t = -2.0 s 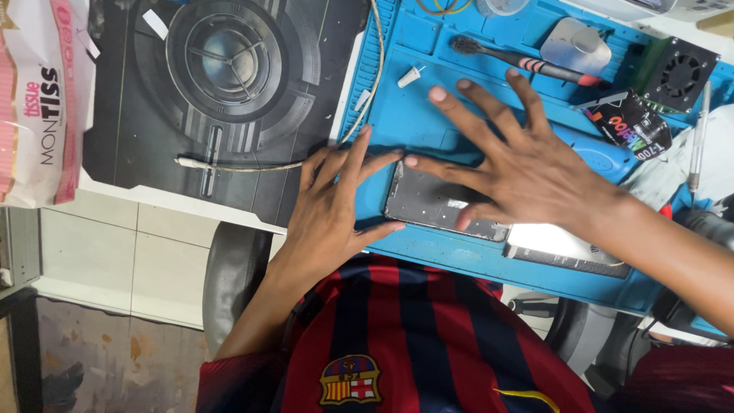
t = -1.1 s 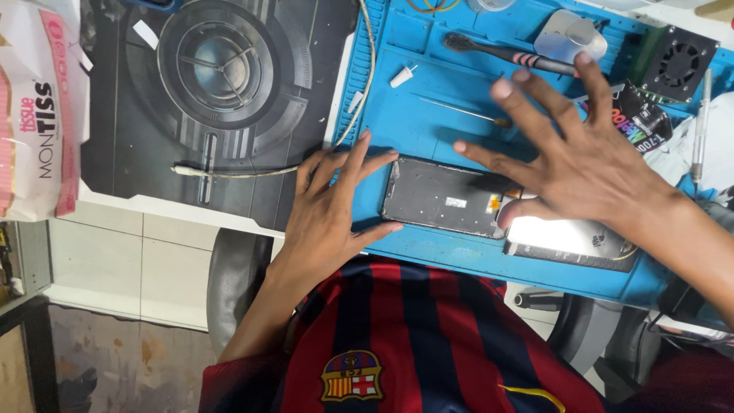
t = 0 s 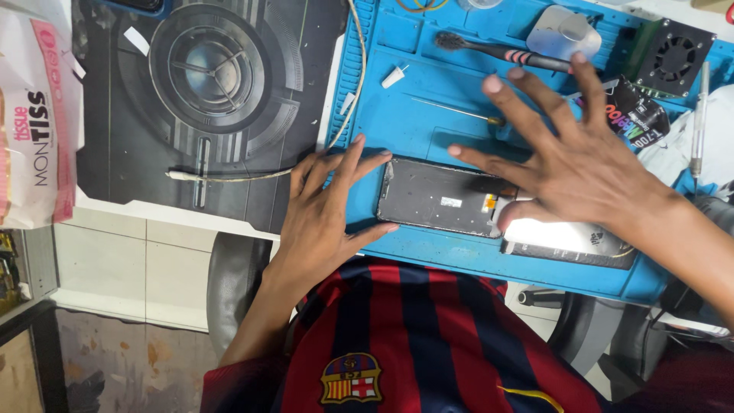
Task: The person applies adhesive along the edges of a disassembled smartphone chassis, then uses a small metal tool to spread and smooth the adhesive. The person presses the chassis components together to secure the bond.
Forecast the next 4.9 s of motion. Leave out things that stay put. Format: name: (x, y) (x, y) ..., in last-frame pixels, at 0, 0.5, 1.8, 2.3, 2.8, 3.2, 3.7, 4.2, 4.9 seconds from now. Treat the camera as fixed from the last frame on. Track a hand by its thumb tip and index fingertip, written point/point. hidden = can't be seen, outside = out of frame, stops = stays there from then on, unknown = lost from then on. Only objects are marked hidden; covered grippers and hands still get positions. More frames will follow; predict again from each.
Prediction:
right hand: (490, 235)/(449, 157) (499, 240)/(460, 168) (479, 255)/(456, 177) (497, 263)/(478, 177) (509, 271)/(498, 174) (537, 278)/(526, 172) (538, 276)/(524, 169) (537, 275)/(531, 173) (539, 276)/(541, 174)

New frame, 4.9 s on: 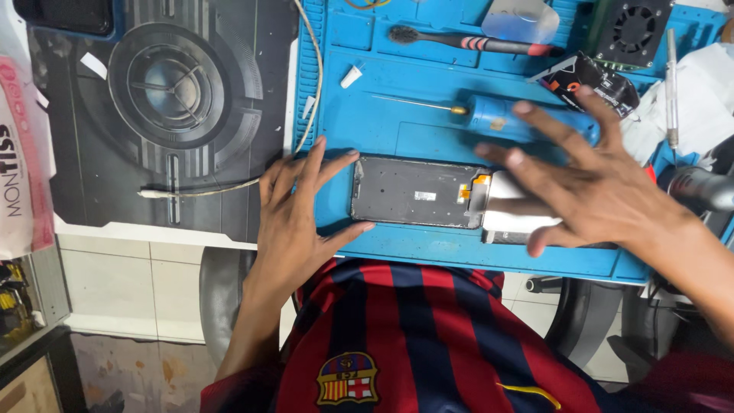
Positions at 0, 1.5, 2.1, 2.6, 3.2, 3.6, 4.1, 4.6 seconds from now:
left hand: (375, 228)/(317, 136) (373, 225)/(315, 135) (373, 227)/(313, 135) (372, 226)/(312, 134) (370, 224)/(312, 135) (370, 224)/(312, 135) (361, 233)/(308, 142) (294, 154)/(296, 157)
right hand: (521, 263)/(504, 159) (525, 256)/(519, 149) (483, 256)/(457, 149) (523, 258)/(511, 140) (517, 269)/(495, 154) (523, 263)/(505, 148) (654, 201)/(669, 192) outside/(717, 313)

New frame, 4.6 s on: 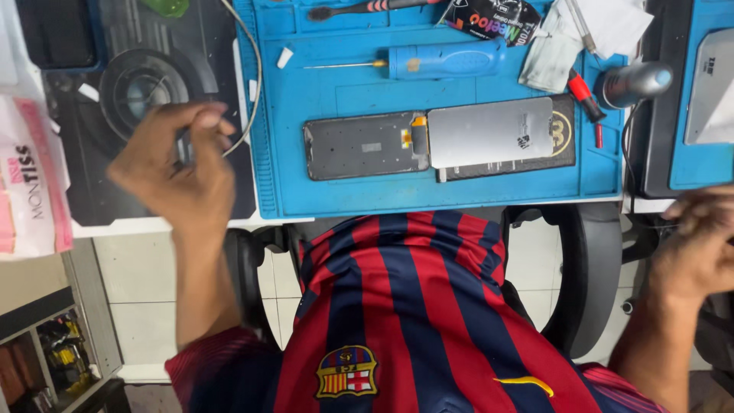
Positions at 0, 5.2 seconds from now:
right hand: (721, 201)/(690, 214) (561, 27)/(562, 13)

